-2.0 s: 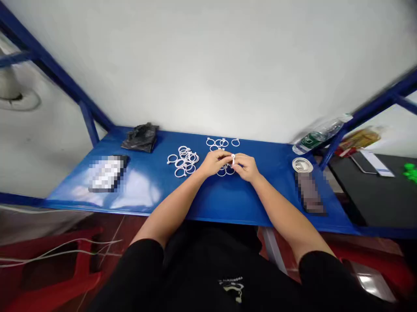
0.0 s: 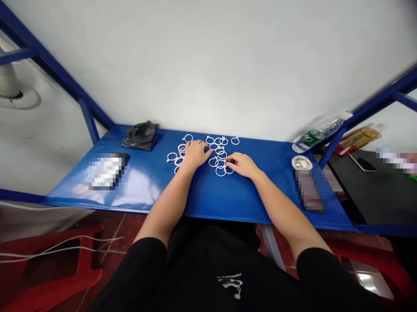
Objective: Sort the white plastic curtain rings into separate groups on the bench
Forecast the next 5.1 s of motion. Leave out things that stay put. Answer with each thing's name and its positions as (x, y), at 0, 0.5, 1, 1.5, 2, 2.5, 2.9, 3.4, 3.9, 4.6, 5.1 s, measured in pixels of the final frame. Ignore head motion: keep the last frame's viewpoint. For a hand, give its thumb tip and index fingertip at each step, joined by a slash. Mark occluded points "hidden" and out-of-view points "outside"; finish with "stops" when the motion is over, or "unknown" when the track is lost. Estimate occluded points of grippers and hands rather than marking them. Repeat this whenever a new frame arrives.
white plastic curtain ring: (229, 169) (229, 169) (229, 169) (229, 169) (229, 169) (229, 169) (230, 167) (231, 161) (229, 159) (228, 157) hidden
left hand: (212, 149)/(209, 149) (203, 147)/(196, 141) (218, 157)/(216, 158) (226, 154)/(227, 155) (230, 154)/(231, 154) (228, 153)/(228, 154) (201, 145)/(205, 144) (223, 153)/(225, 153) (227, 155)/(227, 156) (229, 155)/(228, 157) (216, 147)/(217, 148)
right hand: (227, 163)/(225, 161) (227, 164)/(225, 161) (228, 164)/(225, 161) (228, 158)/(226, 157) (229, 157)/(229, 161) (229, 156)/(229, 159) (227, 163)/(226, 160) (231, 157)/(228, 154) (230, 155)/(229, 157) (231, 155)/(228, 156) (230, 156)/(228, 151)

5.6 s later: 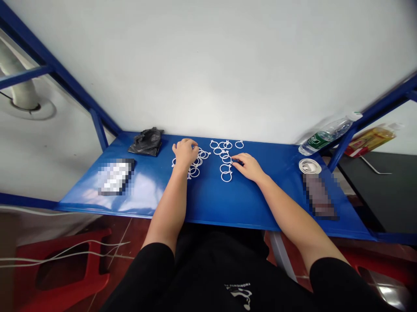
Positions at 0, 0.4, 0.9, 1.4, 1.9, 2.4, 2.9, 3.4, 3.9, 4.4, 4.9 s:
left hand: (195, 147)/(197, 146) (225, 160)/(225, 157) (239, 173)/(235, 154) (239, 171)/(235, 153) (232, 154)/(234, 160) (234, 157)/(234, 160) (229, 154)/(230, 157) (204, 150)/(202, 154) (232, 161)/(231, 159) (232, 158)/(233, 158) (230, 159)/(231, 161)
right hand: (233, 163)/(229, 158) (230, 166)/(223, 164) (235, 163)/(231, 161) (238, 158)/(234, 154) (229, 169)/(230, 170) (235, 159)/(234, 159) (237, 156)/(236, 157) (234, 163)/(238, 157) (238, 155)/(238, 156) (235, 159)/(231, 159) (235, 160)/(232, 162)

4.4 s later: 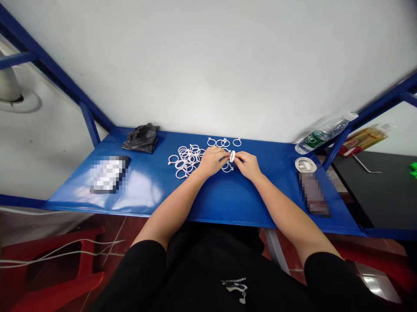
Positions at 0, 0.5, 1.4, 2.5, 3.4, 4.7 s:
white plastic curtain ring: (227, 167) (227, 167) (227, 167) (225, 164) (227, 159) (219, 156)
left hand: (229, 157)/(231, 157) (228, 157)/(228, 160) (231, 157)/(233, 155) (204, 154)/(201, 158) (227, 160)/(230, 157) (221, 155)/(222, 157)
right hand: (233, 157)/(229, 157) (232, 158)/(230, 160) (232, 156)/(230, 158) (233, 165)/(225, 162) (233, 158)/(227, 156) (229, 161)/(226, 159)

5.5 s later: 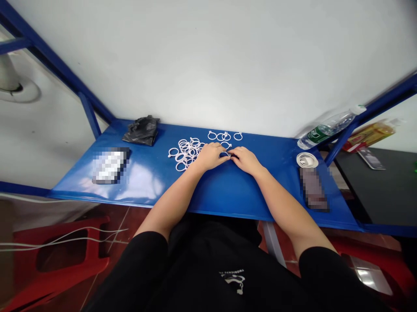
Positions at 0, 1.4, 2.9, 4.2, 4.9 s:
left hand: (228, 157)/(226, 152) (229, 152)/(229, 153) (225, 154)/(225, 154) (229, 153)/(233, 148) (228, 152)/(232, 152)

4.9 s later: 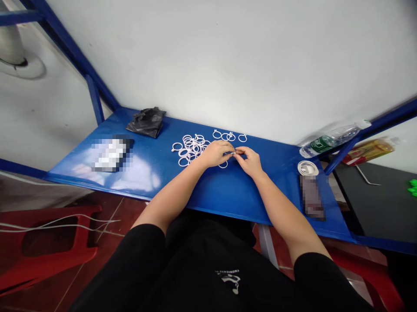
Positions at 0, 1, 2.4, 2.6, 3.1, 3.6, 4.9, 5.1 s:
white plastic curtain ring: (242, 138) (242, 138) (242, 138) (242, 138) (234, 169) (236, 157) (233, 155) (233, 154)
right hand: (234, 153)/(234, 150) (236, 152)/(236, 143) (236, 155)/(232, 147) (234, 156)/(234, 156) (233, 169)/(236, 169) (237, 155)/(234, 155) stops

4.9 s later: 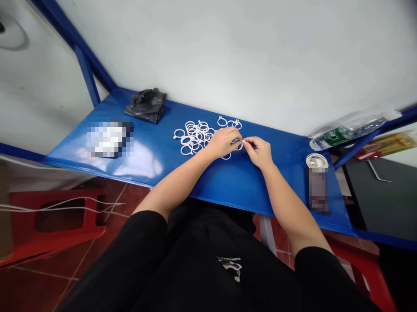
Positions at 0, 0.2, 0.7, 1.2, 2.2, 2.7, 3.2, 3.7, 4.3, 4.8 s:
left hand: (241, 139)/(241, 141) (244, 141)/(243, 142) (241, 139)/(240, 140) (227, 135)/(227, 131) (245, 145)/(246, 145) (241, 144)/(242, 147) (241, 141)/(242, 143) (241, 141)/(241, 143) (240, 140)/(234, 136) (247, 158)/(247, 151)
right hand: (243, 141)/(241, 142) (245, 142)/(243, 143) (245, 140)/(242, 141) (242, 142)/(240, 140) (246, 142)/(240, 140) (244, 141)/(240, 140) (244, 143)/(242, 144) (243, 142)/(240, 145) (246, 140)/(244, 137) (250, 138)/(248, 134)

